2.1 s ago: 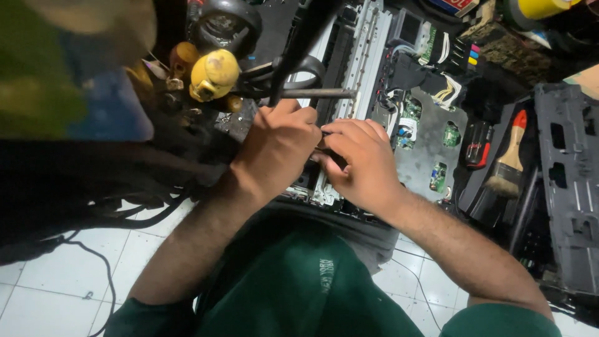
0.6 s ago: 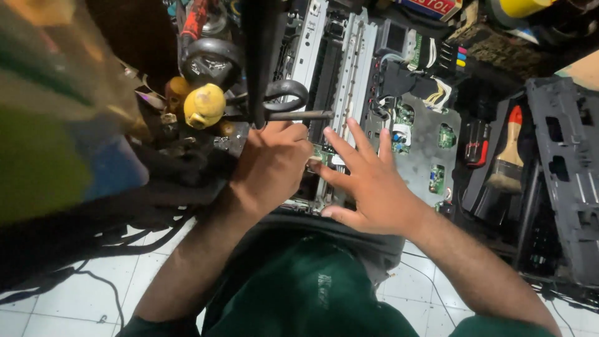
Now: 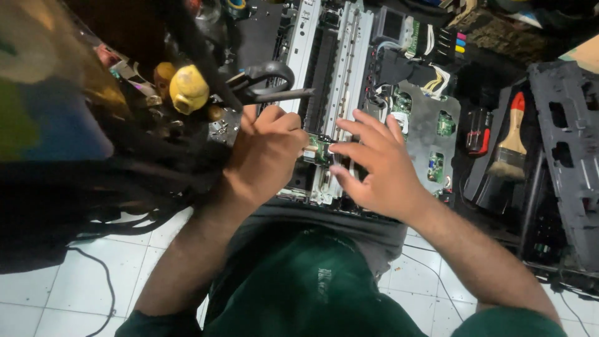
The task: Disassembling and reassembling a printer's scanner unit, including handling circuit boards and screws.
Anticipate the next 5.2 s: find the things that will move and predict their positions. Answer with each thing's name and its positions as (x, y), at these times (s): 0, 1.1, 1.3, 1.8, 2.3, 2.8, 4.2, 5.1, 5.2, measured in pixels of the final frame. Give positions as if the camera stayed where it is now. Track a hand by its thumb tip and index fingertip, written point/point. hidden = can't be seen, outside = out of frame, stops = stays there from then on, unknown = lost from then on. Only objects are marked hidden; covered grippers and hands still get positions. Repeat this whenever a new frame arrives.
left hand: (288, 141)/(297, 151) (301, 173)/(299, 160) (306, 178)/(300, 158) (302, 171)/(297, 158) (300, 173)/(300, 155) (299, 170)/(301, 153) (304, 163)/(302, 145) (303, 161)/(311, 116) (303, 162)/(311, 116)
right hand: (329, 173)/(329, 151) (311, 186)/(313, 162) (302, 192)/(310, 160) (304, 197)/(306, 149) (299, 201)/(309, 153) (300, 197)/(310, 143) (307, 186)/(320, 157) (306, 186)/(319, 151) (304, 187)/(320, 151)

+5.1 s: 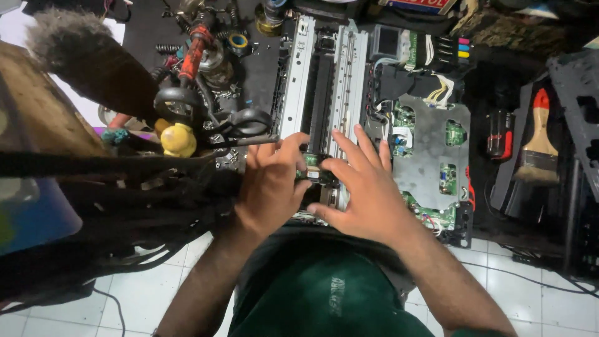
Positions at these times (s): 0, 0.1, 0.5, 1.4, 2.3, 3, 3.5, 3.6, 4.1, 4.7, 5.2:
open printer chassis with circuit boards: (377, 131) (377, 131) (377, 131) (377, 131) (377, 131) (377, 131) (377, 131) (377, 131) (377, 131) (377, 131) (361, 129)
left hand: (307, 186)/(308, 144) (307, 186)/(309, 144) (303, 186)/(314, 147) (310, 183)/(310, 166) (308, 187)/(305, 169) (289, 162)/(295, 171) (289, 155)/(293, 173) (294, 152)/(295, 171) (304, 162)/(302, 166) (312, 159)/(319, 139) (289, 109)/(272, 106)
right hand: (309, 211)/(320, 176) (307, 213)/(321, 176) (309, 214)/(323, 176) (311, 210)/(314, 184) (312, 218)/(309, 184) (329, 181)/(324, 175) (329, 180)/(332, 185) (326, 178)/(331, 184) (325, 175)/(327, 175) (429, 201)/(458, 166) (471, 172)/(479, 154)

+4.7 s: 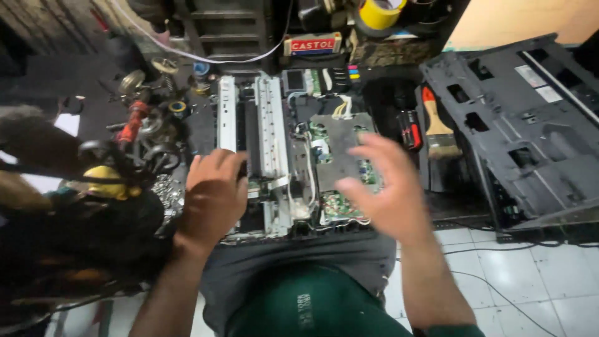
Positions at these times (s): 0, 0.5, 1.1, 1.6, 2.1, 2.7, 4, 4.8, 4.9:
open printer chassis with circuit boards: (299, 152) (296, 151) (301, 154) (301, 162) (317, 166) (314, 158) (302, 160) (303, 157) (305, 153)
long red-handled screwdriver: (388, 170) (388, 170) (390, 154) (399, 163) (428, 191) (390, 223) (418, 182) (430, 218) (433, 224)
left hand: (245, 180)/(244, 162) (226, 148)/(210, 148) (223, 147)/(214, 154) (224, 150)/(214, 158) (252, 130)/(242, 134) (257, 100)/(254, 99) (246, 236)/(216, 216) (196, 228)/(201, 192) (190, 215)/(199, 179)
right hand: (335, 186)/(346, 152) (393, 162)/(394, 146) (385, 147)/(378, 149) (378, 165)/(377, 164) (394, 198)/(396, 195) (357, 222)/(365, 227) (448, 183)/(411, 164) (441, 225)/(421, 216) (444, 236)/(426, 224)

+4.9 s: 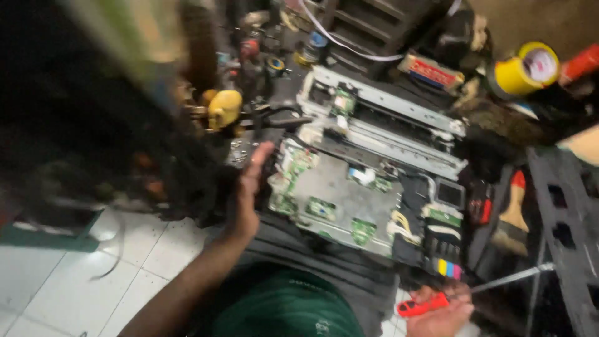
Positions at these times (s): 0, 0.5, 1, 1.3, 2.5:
open printer chassis with circuit boards: (363, 168) (357, 170) (375, 171) stops
long red-handled screwdriver: (463, 294) (442, 284) (467, 247) (454, 214) (452, 222)
left hand: (250, 181)/(267, 149) (271, 205)/(271, 160) (269, 207)/(269, 160) (267, 207)/(271, 161) (263, 208)/(270, 160)
right hand: (471, 311)/(452, 290) (438, 286)/(429, 265) (477, 250)/(476, 227) (458, 233)/(462, 217) (450, 236)/(457, 238)

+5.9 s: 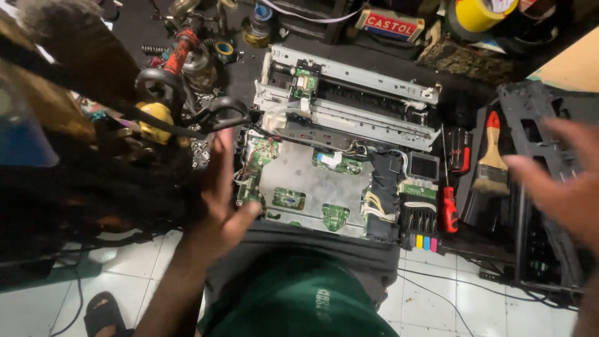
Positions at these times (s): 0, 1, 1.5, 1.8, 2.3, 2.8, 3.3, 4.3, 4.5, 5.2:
left hand: (257, 199)/(228, 136) (286, 114)/(287, 125) (284, 109)/(282, 130) (283, 112)/(285, 130) (290, 109)/(292, 113) (300, 117)/(286, 123) (293, 110)/(294, 111) (279, 109)/(284, 121) (278, 106)/(288, 115) (288, 107)/(288, 122)
right hand: (510, 159)/(541, 121) (316, 120)/(313, 119) (316, 119)/(309, 117) (314, 121)/(308, 121) (314, 125)/(315, 121) (316, 128)/(306, 111) (314, 122)/(316, 118) (315, 121)/(317, 126) stops

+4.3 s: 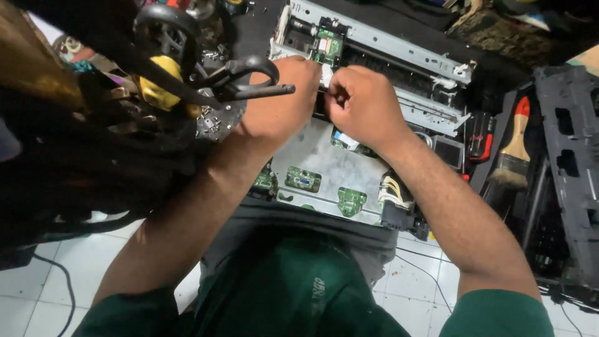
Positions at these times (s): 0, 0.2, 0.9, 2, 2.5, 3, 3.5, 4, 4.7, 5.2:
left hand: (295, 80)/(300, 94) (295, 76)/(305, 88) (309, 79)/(307, 97) (308, 86)/(305, 91) (309, 86)/(304, 88) (306, 90)/(304, 89) (310, 82)/(291, 95) (304, 79)/(308, 79) (315, 81)/(318, 87) (338, 128)/(328, 81)
right hand: (337, 97)/(340, 104) (334, 98)/(339, 103) (337, 99)/(343, 101) (335, 98)/(336, 106) (333, 101)/(334, 109) (331, 99)/(336, 112) (330, 93)/(337, 113) (340, 102)/(345, 105) (340, 97)/(350, 107) (353, 111)/(347, 94)

